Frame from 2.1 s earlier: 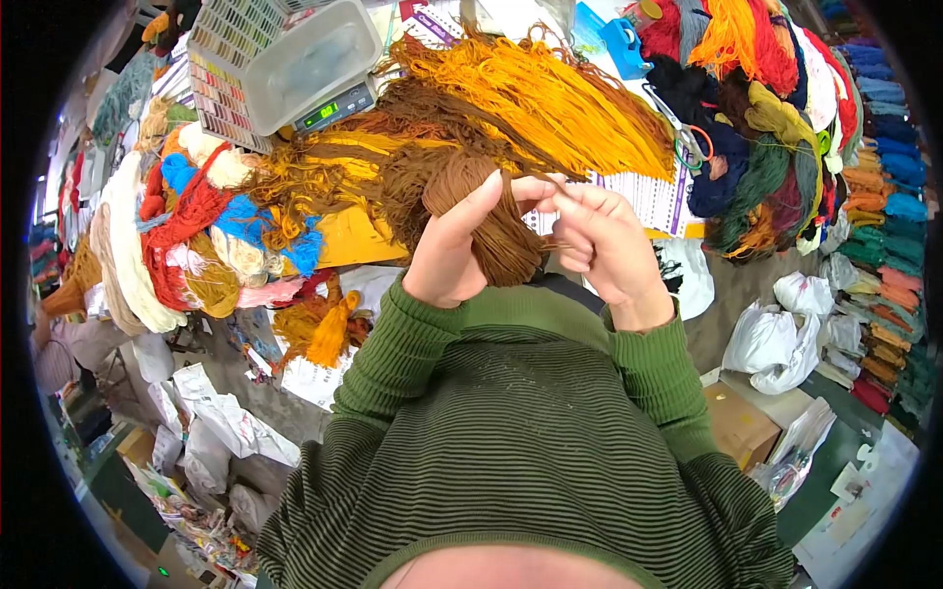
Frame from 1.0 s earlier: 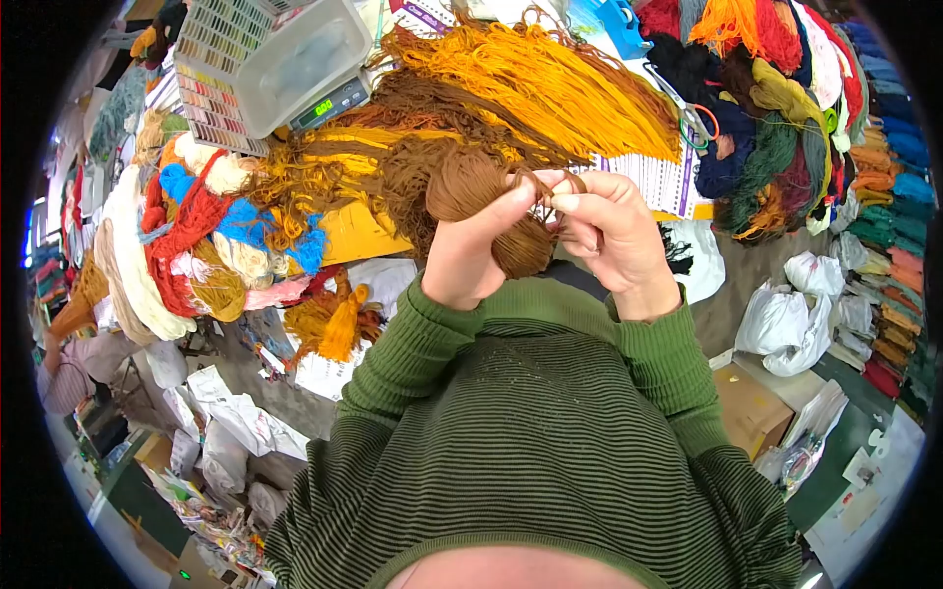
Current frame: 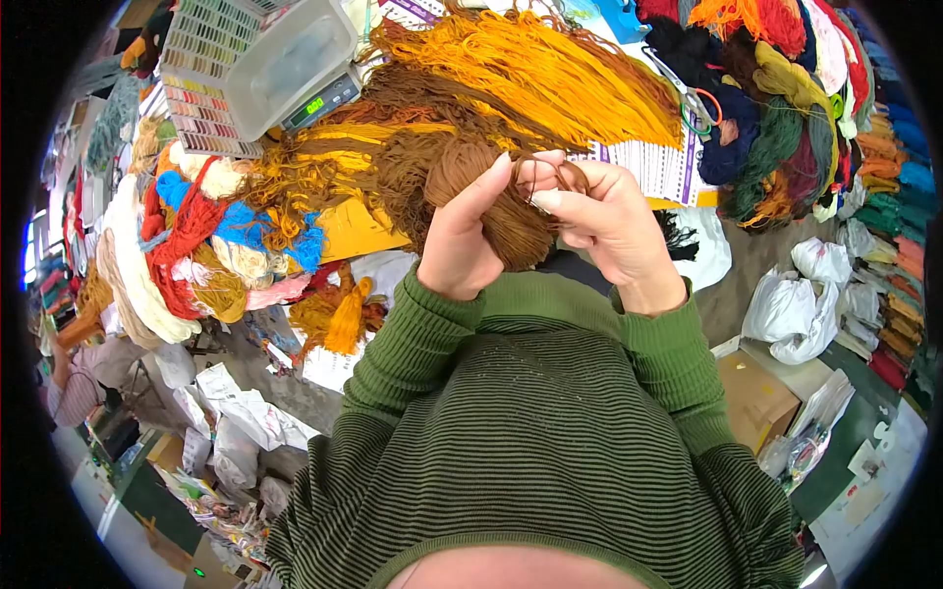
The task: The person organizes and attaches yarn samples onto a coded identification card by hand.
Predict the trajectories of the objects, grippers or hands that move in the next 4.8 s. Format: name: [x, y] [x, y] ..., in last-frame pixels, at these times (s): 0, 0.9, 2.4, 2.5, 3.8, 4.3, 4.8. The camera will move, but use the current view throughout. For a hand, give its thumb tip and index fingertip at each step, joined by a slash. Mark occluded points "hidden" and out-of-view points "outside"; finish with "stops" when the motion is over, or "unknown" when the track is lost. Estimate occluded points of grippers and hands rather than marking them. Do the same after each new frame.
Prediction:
large brown yarn skein: [474, 188] [384, 181] [581, 140] [586, 137] [328, 117] [446, 165] [404, 139]
thin bunch of brown yarn strands: [572, 172] [641, 155] [654, 156] [652, 155] [505, 119] [524, 140] [524, 140]
left hand: [508, 162]/[550, 167] [293, 197]/[299, 195] [591, 141]/[598, 141] [598, 139]/[606, 140] [252, 82]/[252, 79] [496, 160]/[489, 154] [437, 147]/[430, 155]
right hand: [548, 189]/[535, 185] [753, 152]/[750, 154] [616, 162]/[617, 150] [619, 158]/[617, 149] [600, 162]/[606, 144] [532, 196]/[525, 186] [529, 198]/[523, 185]

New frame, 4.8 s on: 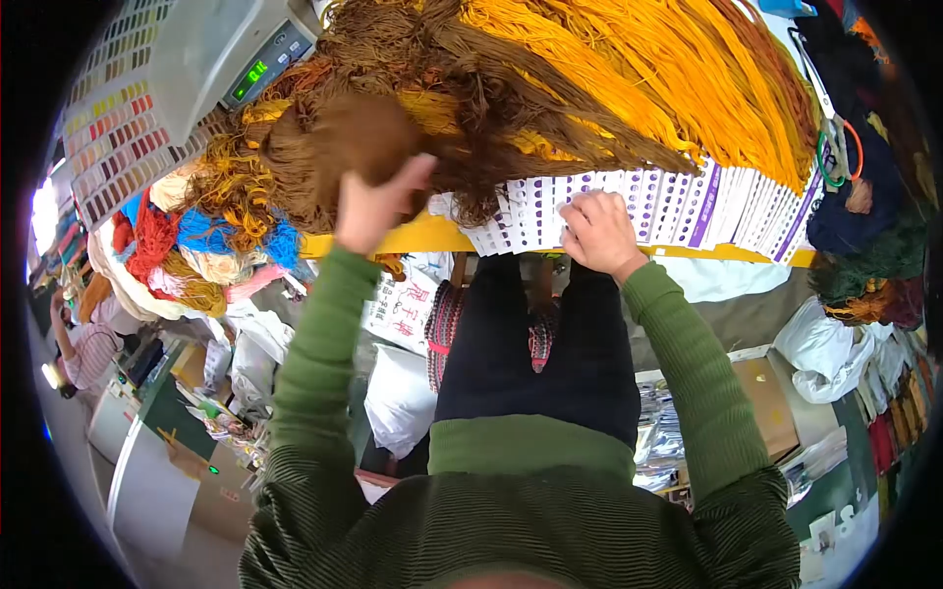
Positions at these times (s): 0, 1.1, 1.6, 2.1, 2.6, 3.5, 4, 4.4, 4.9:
large brown yarn skein: [358, 143] [541, 516] outside outside [385, 584] outside outside outside outside
left hand: [415, 158]/[410, 162] [588, 538]/[705, 435] outside outside outside outside outside outside outside
right hand: [571, 229]/[566, 210] [677, 412]/[671, 406] outside outside outside outside outside outside outside

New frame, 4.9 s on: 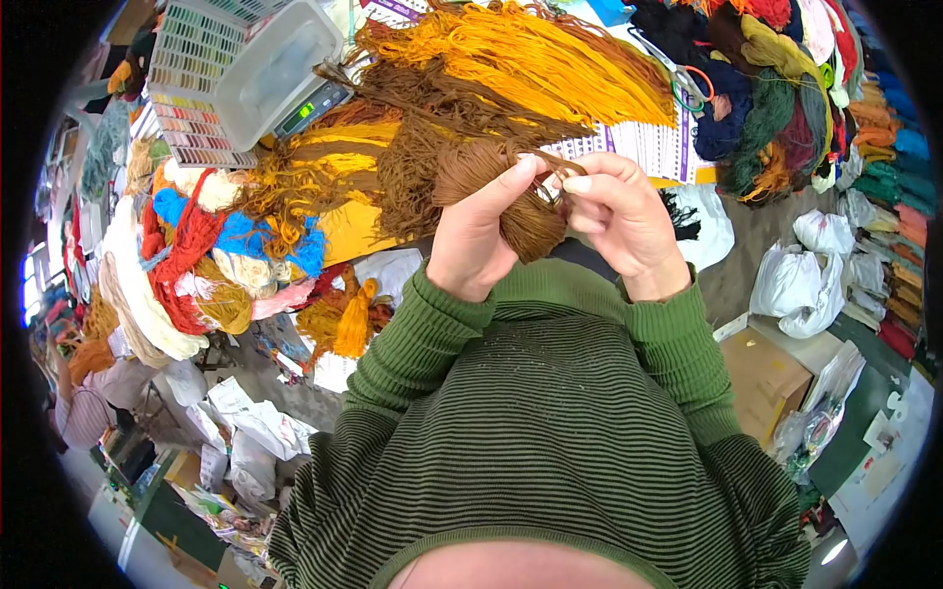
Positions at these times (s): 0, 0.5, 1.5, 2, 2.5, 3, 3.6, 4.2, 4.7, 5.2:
large brown yarn skein: [489, 188] [499, 181] [536, 155] [538, 154] [386, 165] [342, 122] [292, 148] [485, 162] [356, 195] [398, 127]
thin bunch of brown yarn strands: [566, 163] [576, 155] [590, 145] [590, 157] [622, 127] [643, 123] [638, 161] [635, 177] [725, 189] hidden
left hand: [521, 164]/[545, 157] [513, 149]/[565, 143] [568, 140]/[586, 127] [560, 132]/[580, 148] [280, 166]/[271, 170] [280, 111]/[281, 114] [227, 159]/[220, 163] [547, 162]/[528, 166] [311, 198]/[294, 190] [355, 114]/[368, 119]
right hand: [572, 179]/[561, 170] [573, 163]/[556, 154] [600, 145]/[588, 142] [624, 162]/[620, 165] [735, 119]/[732, 117] [795, 117]/[793, 116] [797, 126]/[801, 135] [745, 166]/[747, 169] [831, 184]/[833, 188] [802, 135]/[807, 133]

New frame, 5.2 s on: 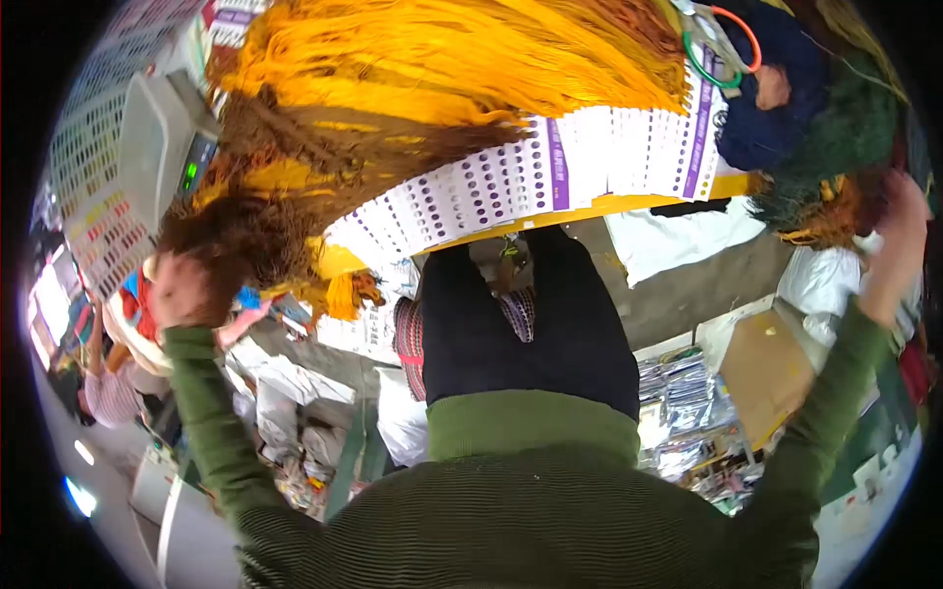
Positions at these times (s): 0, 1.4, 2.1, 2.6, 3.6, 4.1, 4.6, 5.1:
large brown yarn skein: [218, 239] [474, 124] [397, 168] [233, 305] [209, 491] [203, 477] [198, 476] [206, 483]
thin bunch of brown yarn strands: hidden [650, 152] [468, 137] [390, 166] hidden hidden hidden hidden
left hand: [168, 263]/[178, 265] [536, 128]/[533, 131] [351, 146]/[352, 156] [205, 314]/[232, 271] [223, 511]/[227, 518] [206, 491]/[219, 501] [188, 478]/[213, 498] [181, 477]/[216, 500]
right hand: [902, 214]/[911, 214] [561, 160]/[567, 132] [546, 150]/[556, 120] [540, 174]/[553, 137] [251, 550]/[249, 543] [228, 536]/[216, 520] [223, 531]/[217, 517] [227, 511]/[217, 489]

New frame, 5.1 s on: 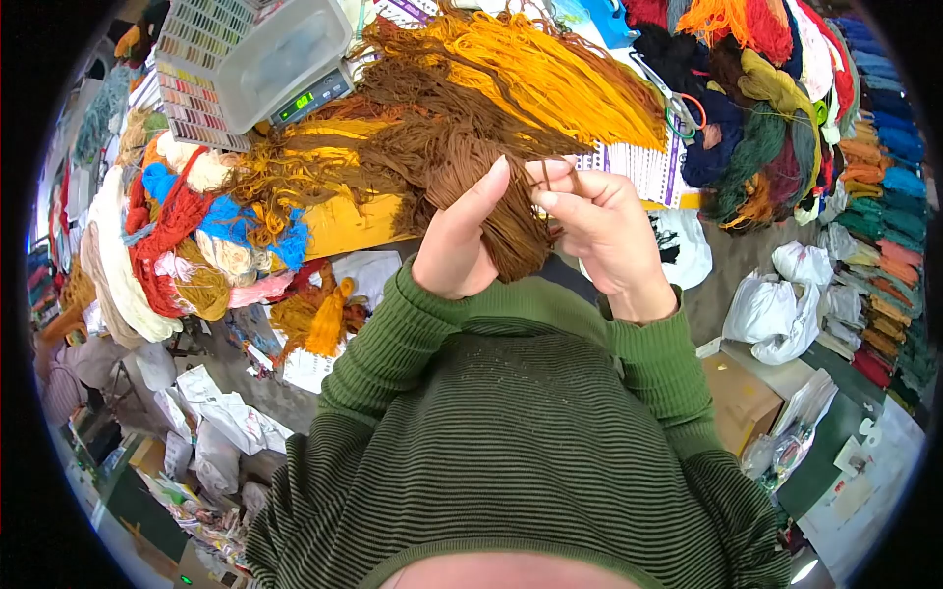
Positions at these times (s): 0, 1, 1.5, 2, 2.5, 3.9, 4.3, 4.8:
large brown yarn skein: [480, 194] [484, 210] [492, 204] [498, 189] [490, 174] [569, 136] [584, 132] [585, 139]
thin bunch of brown yarn strands: [569, 177] [575, 188] [579, 181] [579, 177] [642, 193] [677, 161] stops
left hand: [488, 155]/[562, 164] [482, 164]/[557, 175] [492, 158]/[563, 169] [526, 173]/[557, 173] [460, 118]/[455, 131] [606, 156]/[604, 160] [607, 145]/[607, 148] [614, 154]/[614, 153]
right hand: [546, 193]/[530, 180] [544, 207]/[530, 205] [545, 198]/[530, 187] [571, 190]/[555, 178] [696, 200]/[693, 204] [613, 163]/[617, 149] [616, 167]/[618, 152] [620, 160]/[621, 149]

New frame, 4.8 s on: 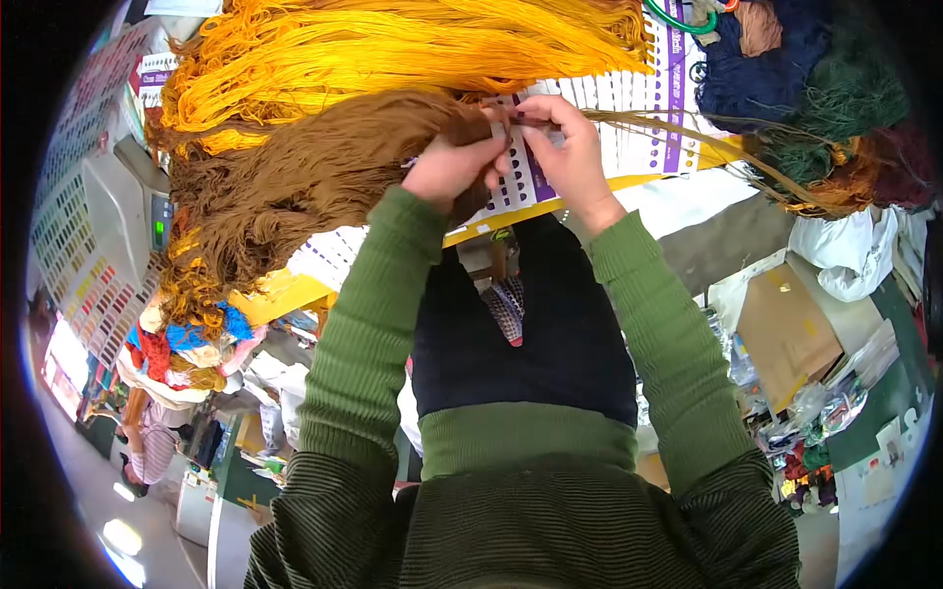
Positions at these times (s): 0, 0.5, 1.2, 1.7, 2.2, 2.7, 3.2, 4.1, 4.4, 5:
large brown yarn skein: [420, 133] [219, 228] [228, 494] [219, 525] [214, 523] [211, 523] [213, 522] [212, 515] [212, 510] [198, 496]
thin bunch of brown yarn strands: [663, 127] [289, 163] [164, 462] hidden hidden hidden hidden hidden hidden hidden
left hand: [497, 137]/[509, 120] [125, 238]/[133, 240] [225, 510]/[259, 487] [197, 538]/[235, 538] [205, 529]/[228, 546] [197, 526]/[223, 545] [194, 519]/[223, 545] [218, 534]/[235, 543] [210, 521]/[232, 535] [191, 504]/[213, 514]
right hand: [523, 136]/[521, 109] [496, 140]/[503, 104] [284, 522]/[285, 505] [249, 559]/[252, 557] [236, 576]/[228, 559] [237, 565]/[238, 558] [244, 554]/[237, 541] [248, 565]/[238, 545] [243, 555]/[237, 540] [226, 541]/[227, 536]

